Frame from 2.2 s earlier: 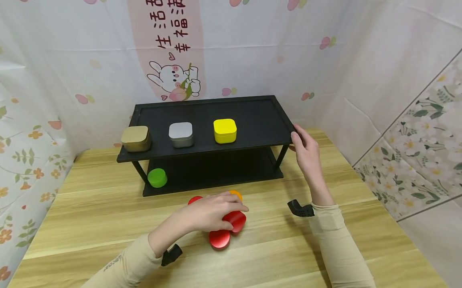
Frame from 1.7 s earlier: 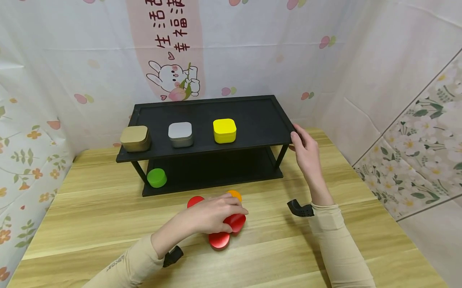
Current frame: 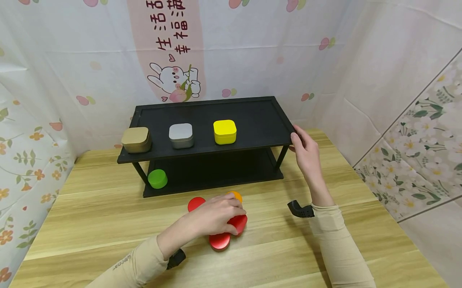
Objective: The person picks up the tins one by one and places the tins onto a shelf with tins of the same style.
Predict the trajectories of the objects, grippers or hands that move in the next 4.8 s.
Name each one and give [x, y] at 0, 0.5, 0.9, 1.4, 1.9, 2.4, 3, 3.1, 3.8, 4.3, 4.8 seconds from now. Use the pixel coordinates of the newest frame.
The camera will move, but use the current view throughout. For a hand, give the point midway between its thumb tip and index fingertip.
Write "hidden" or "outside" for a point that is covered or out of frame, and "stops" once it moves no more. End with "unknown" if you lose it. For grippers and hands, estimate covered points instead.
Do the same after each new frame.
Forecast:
red square tin: [237, 222] [239, 223] [239, 218] [240, 208] [245, 191] [253, 177] [262, 158] [264, 154] [269, 134] [274, 130] [273, 129]
left hand: [244, 225] [247, 225] [248, 220] [250, 209] [255, 193] [264, 179] [273, 157] [275, 153] [280, 132] [286, 126] [284, 124]

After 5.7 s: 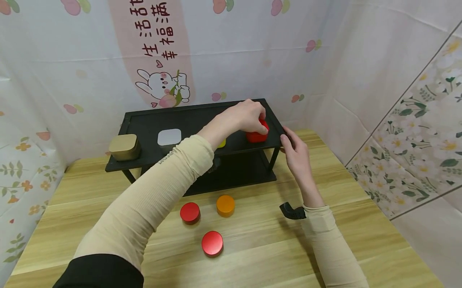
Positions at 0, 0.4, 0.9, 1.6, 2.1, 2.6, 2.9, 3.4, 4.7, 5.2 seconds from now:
left hand: [268, 125] [269, 125] [268, 125] [268, 124] [264, 111] [240, 117] [217, 129] [204, 158] [193, 199] [191, 202]

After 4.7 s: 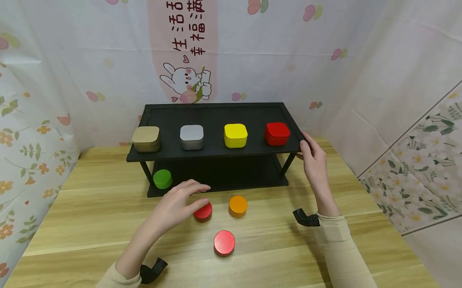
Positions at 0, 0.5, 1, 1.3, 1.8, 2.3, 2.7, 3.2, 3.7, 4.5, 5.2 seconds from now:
red round tin: [203, 210] [203, 210] [203, 210] [203, 210] [203, 210] [203, 210] [203, 206] [204, 192] [202, 183] [198, 176] [197, 176]
left hand: [211, 197] [208, 199] [209, 203] [211, 206] [211, 211] [211, 212] [211, 208] [210, 194] [208, 184] [205, 177] [204, 176]

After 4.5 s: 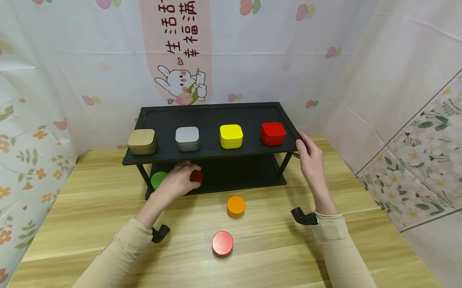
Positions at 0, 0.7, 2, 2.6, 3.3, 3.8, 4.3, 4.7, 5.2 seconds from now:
left hand: [202, 178] [201, 177] [201, 174] [209, 174] [221, 184] [233, 192] [241, 200] [244, 204] [244, 207]

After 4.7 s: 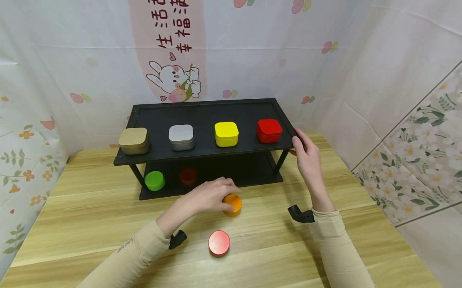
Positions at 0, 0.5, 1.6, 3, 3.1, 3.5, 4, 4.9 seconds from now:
orange round tin: [232, 205] [233, 205] [233, 203] [229, 177] [229, 175] stops
left hand: [240, 203] [241, 206] [240, 206] [236, 178] [236, 176] [234, 174] stops

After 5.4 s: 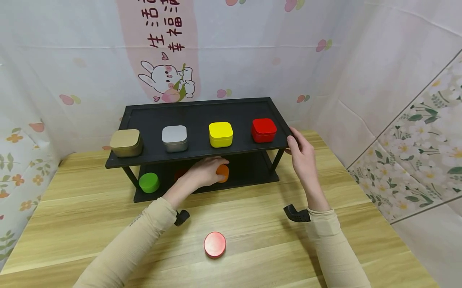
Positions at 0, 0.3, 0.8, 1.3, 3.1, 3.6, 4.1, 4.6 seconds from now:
red round tin: [214, 245] [214, 245] [214, 245] [214, 245] [214, 245] [215, 245] [216, 243] [222, 232]
left hand: [229, 170] [228, 170] [226, 178] [224, 190] [224, 246] [223, 251] [223, 247] [229, 235]

